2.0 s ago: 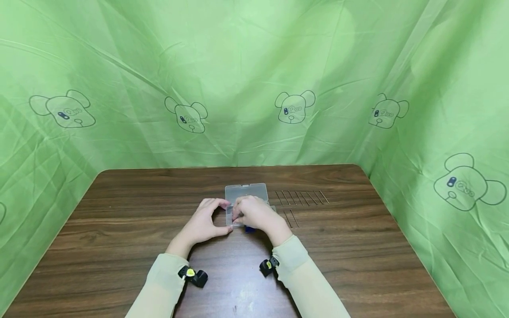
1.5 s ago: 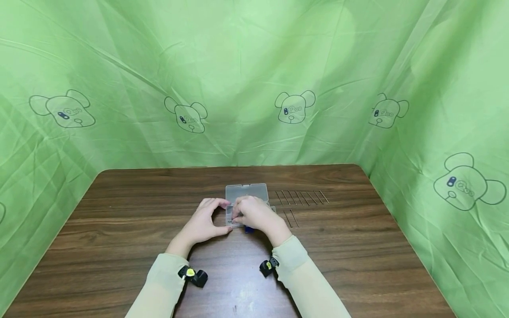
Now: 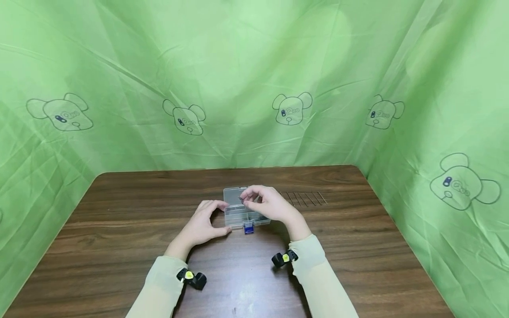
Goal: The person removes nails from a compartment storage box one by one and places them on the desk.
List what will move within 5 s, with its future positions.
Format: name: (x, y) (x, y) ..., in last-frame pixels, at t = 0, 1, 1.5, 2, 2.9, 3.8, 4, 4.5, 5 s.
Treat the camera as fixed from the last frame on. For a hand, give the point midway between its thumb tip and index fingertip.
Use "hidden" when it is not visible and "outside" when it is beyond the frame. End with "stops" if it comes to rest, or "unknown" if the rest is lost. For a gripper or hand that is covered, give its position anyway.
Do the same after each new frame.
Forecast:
thin metal nail: (243, 200) (287, 197) (299, 205) (300, 214) (300, 217) (299, 218) (299, 218) hidden hidden
right hand: (241, 203) (286, 201) (299, 208) (302, 217) (299, 218) (297, 215) (297, 215) (290, 213) (269, 209)

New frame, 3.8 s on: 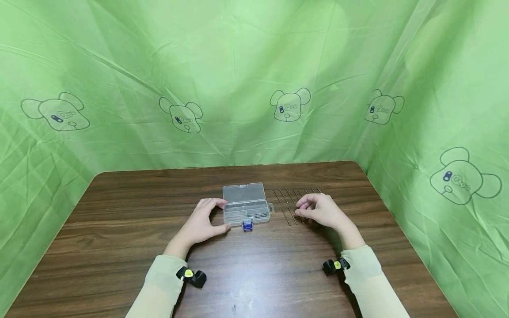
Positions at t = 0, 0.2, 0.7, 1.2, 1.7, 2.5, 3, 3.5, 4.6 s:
right hand: (297, 212) (296, 213) (289, 211) (268, 207) (254, 212) (250, 218) stops

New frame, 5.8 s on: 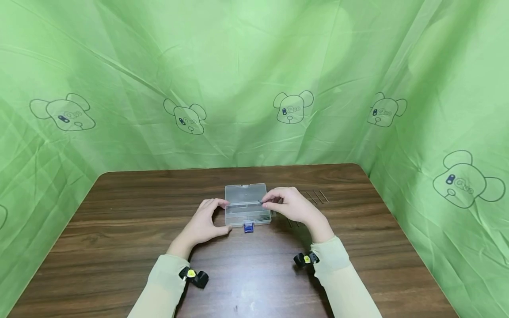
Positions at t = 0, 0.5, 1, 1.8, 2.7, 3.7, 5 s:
thin metal nail: (262, 203) (285, 197) (304, 202) (306, 213) (307, 215) (307, 217) hidden
right hand: (262, 206) (286, 200) (305, 204) (306, 215) (306, 215) (305, 214) (258, 215)

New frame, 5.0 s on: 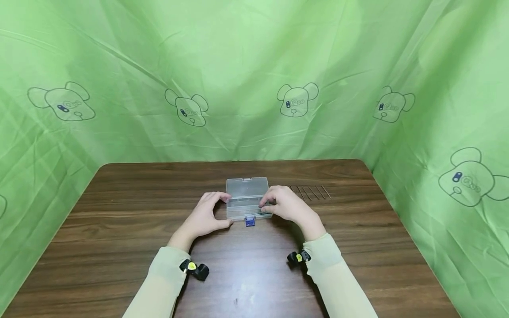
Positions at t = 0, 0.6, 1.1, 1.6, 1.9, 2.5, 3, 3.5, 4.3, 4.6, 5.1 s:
thin metal nail: hidden hidden (257, 213) (257, 211) (255, 209) (257, 200) (266, 193) (298, 193) (315, 204) (315, 207) (314, 211)
right hand: (259, 210) (257, 214) (257, 215) (257, 212) (255, 210) (257, 203) (266, 198) (300, 196) (317, 206) (317, 209) (315, 210)

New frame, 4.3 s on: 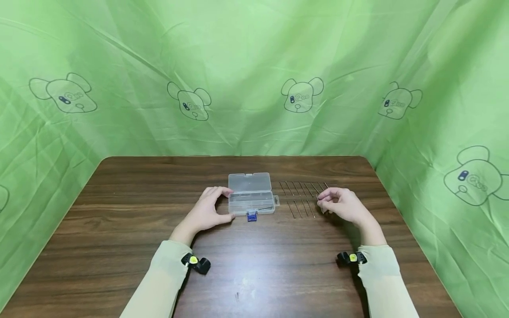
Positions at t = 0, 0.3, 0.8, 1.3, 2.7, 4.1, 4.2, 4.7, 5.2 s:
right hand: (319, 203) (319, 206) (318, 207) (318, 207) (310, 195) (260, 204) (259, 206) stops

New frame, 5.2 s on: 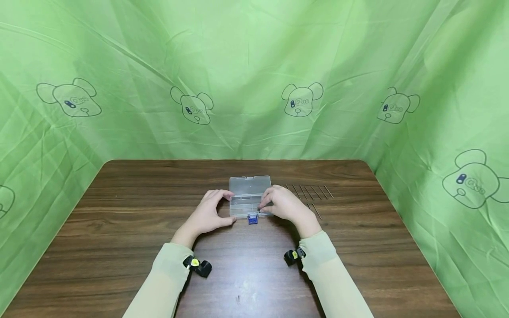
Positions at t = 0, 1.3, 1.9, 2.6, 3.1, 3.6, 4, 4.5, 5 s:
thin metal nail: hidden (260, 209) (261, 208) (262, 195) (273, 188) (311, 182) (322, 189) (323, 200) (323, 208)
right hand: (259, 212) (260, 211) (260, 208) (263, 198) (274, 192) (313, 187) (326, 194) (325, 204) (324, 209)

